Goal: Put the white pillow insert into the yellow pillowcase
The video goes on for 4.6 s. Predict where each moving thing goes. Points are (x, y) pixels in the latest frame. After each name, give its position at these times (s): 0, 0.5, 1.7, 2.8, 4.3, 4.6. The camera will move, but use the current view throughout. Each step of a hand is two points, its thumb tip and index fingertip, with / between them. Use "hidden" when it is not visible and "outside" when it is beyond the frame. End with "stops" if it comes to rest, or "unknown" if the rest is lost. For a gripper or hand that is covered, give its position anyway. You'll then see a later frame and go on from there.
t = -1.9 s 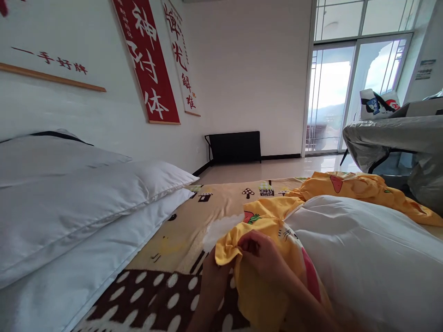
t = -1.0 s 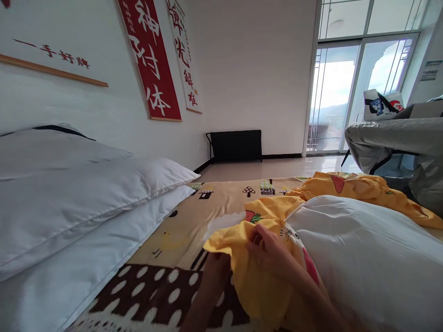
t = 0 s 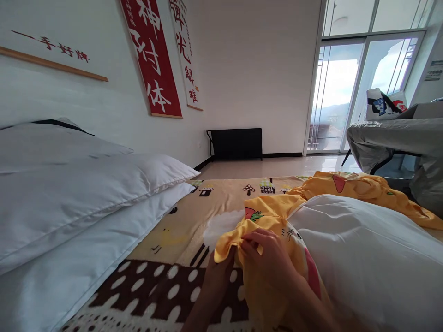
yellow patterned pillowcase: (268, 251) (272, 248) (266, 251) (277, 245) (268, 249) (269, 247)
left hand: (235, 245)/(236, 241) (234, 248)/(228, 250) unknown
right hand: (243, 245)/(240, 247) (243, 238)/(242, 242) (243, 249)/(242, 254) (260, 242)/(250, 249) (242, 261)/(245, 268) (242, 257)/(248, 265)

